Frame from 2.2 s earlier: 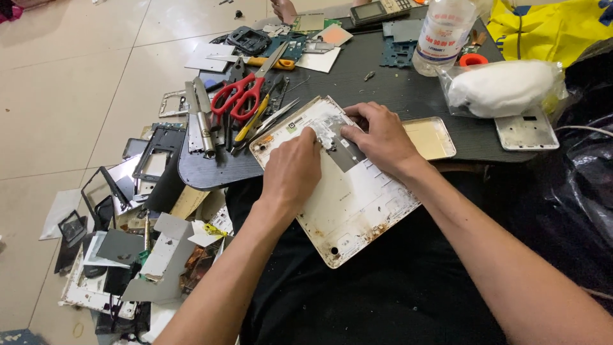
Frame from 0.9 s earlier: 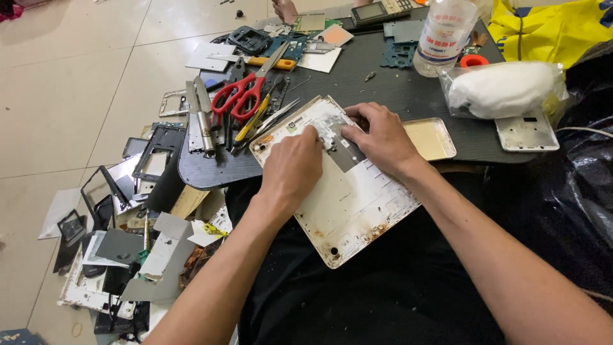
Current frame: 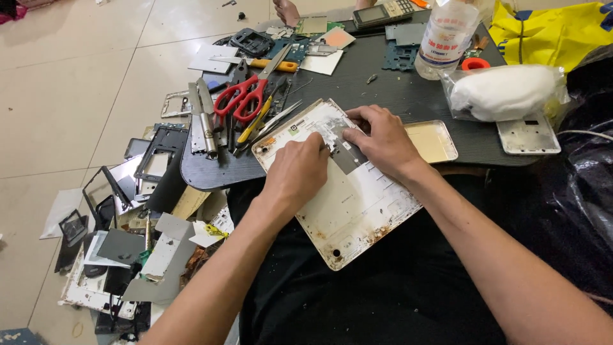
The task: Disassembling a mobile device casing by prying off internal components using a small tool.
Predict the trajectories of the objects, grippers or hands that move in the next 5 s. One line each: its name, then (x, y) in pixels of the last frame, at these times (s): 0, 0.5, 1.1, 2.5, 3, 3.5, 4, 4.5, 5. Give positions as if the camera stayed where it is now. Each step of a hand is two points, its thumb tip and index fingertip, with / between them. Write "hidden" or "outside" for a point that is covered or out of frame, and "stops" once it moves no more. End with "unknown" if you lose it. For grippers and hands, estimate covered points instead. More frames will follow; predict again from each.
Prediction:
small metal scraper blade: (329, 149) (326, 145) (311, 131) (312, 131) (312, 131) (310, 130) (310, 131) (310, 129) (291, 126)
dark gray film strip: hidden hidden hidden hidden hidden (344, 157) (354, 163) (355, 145) (279, 173)
left hand: (320, 151)/(321, 154) (321, 148)/(320, 151) (306, 134)/(311, 140) (305, 132)/(310, 137) (307, 133)/(311, 139) (305, 133)/(311, 139) (307, 133)/(311, 140) (307, 132)/(311, 137) (266, 107)/(274, 114)
right hand: (343, 129)/(347, 114) (343, 129)/(347, 114) (330, 151)/(326, 146) (333, 150)/(336, 151) (340, 155)/(340, 158) (352, 164)/(350, 165) (363, 150)/(356, 153) (368, 135)/(365, 133) (275, 183)/(269, 169)

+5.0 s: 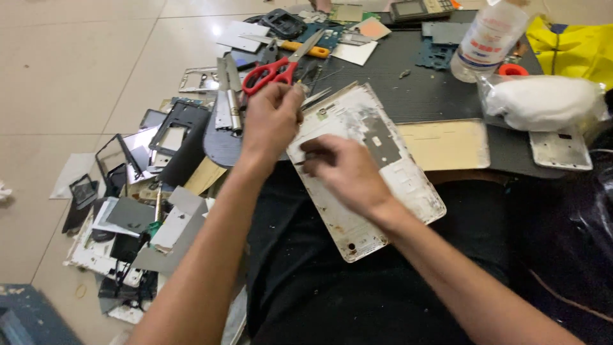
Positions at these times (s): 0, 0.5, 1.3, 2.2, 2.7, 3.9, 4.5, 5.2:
white tablet back casing: (360, 171) (360, 179) (368, 181) (365, 189) (364, 186) (358, 185) stops
gold phone back cover: (439, 145) (439, 145) (439, 145) (443, 205) (443, 144) (439, 113) stops
small metal scraper blade: (322, 113) (303, 107) hidden (323, 112) (320, 112) (352, 132) stops
left hand: (300, 90)/(305, 98) (304, 111)/(307, 115) (311, 119)/(315, 124) (320, 116)/(323, 118) (320, 111)/(320, 124) (349, 136)/(348, 134) stops
right hand: (302, 168)/(296, 153) (247, 214)/(249, 227) (317, 176)/(311, 170) (429, 178)/(430, 160) (474, 126)/(469, 121) (370, 152)/(366, 142) (366, 145)/(368, 142) (383, 151)/(379, 150)

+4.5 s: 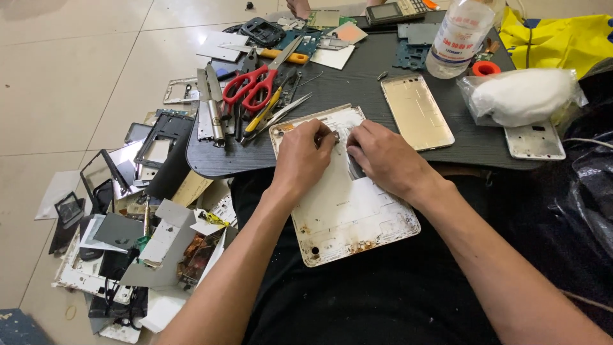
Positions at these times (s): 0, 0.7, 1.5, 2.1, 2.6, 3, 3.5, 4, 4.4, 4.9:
small metal scraper blade: (335, 136) (335, 136) (325, 137) (322, 132) (335, 142) (340, 130) (336, 128) (339, 129) (322, 121) (308, 122)
small dark film scrap: hidden hidden hidden hidden hidden (352, 136) (340, 133) (343, 130) hidden hidden
left hand: (331, 138)/(332, 136) (331, 139)/(330, 136) (318, 139)/(320, 135) (318, 136)/(319, 130) (333, 138)/(329, 136) (335, 128)/(333, 129) (330, 127)/(330, 128) (335, 130)/(336, 128) (317, 116)/(318, 119) (306, 119)/(307, 118)
right hand: (349, 147)/(352, 143) (365, 152)/(362, 151) (244, 220)/(239, 208) (245, 238)/(247, 244) (375, 140)/(384, 141) (355, 139)/(360, 134) (340, 142)/(342, 132) (342, 135)/(340, 137) (343, 131)/(343, 135) (267, 187)/(272, 183)

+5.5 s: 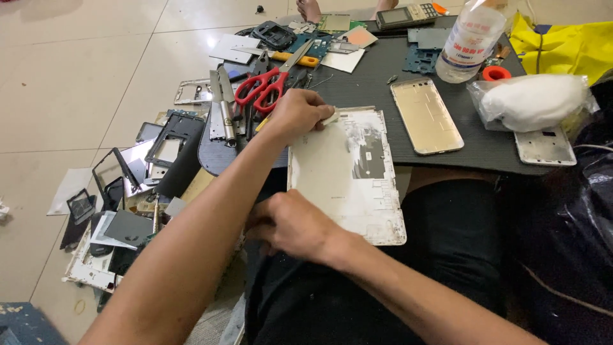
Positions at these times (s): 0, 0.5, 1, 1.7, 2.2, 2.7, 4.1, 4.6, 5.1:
small metal scraper blade: (331, 117) (329, 107) (328, 106) (329, 107) (330, 108) (339, 117) (347, 135) stops
left hand: (331, 112)/(331, 111) (330, 99)/(327, 106) (327, 103)/(324, 102) (325, 104)/(324, 104) (327, 106)/(325, 105) (337, 114)/(336, 112) (343, 131)/(342, 135) (345, 137)/(346, 142) (342, 133)/(341, 137)
right hand: (250, 233)/(242, 233) (255, 255)/(256, 267) (242, 283)/(242, 278) (254, 279)/(259, 278) (254, 285)/(262, 286) (376, 118)/(376, 112) (367, 122)/(371, 112) stops

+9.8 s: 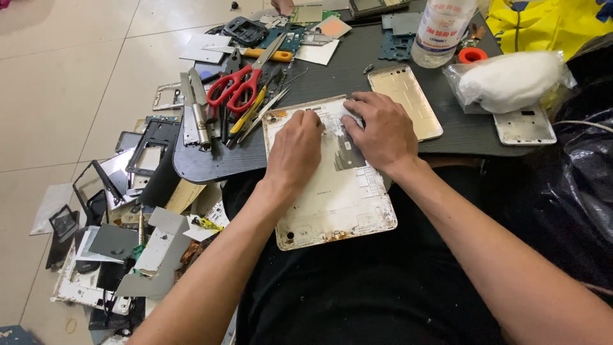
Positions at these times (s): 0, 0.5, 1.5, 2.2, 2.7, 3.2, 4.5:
small metal scraper blade: (324, 127) (328, 125) (337, 130) (338, 131) (340, 133) (340, 130) (341, 136)
left hand: (318, 126)/(317, 128) (322, 122)/(321, 127) (333, 129)/(330, 130) (331, 128)/(333, 130) (335, 130)/(334, 133) (333, 127)/(335, 129) (335, 132)/(338, 133)

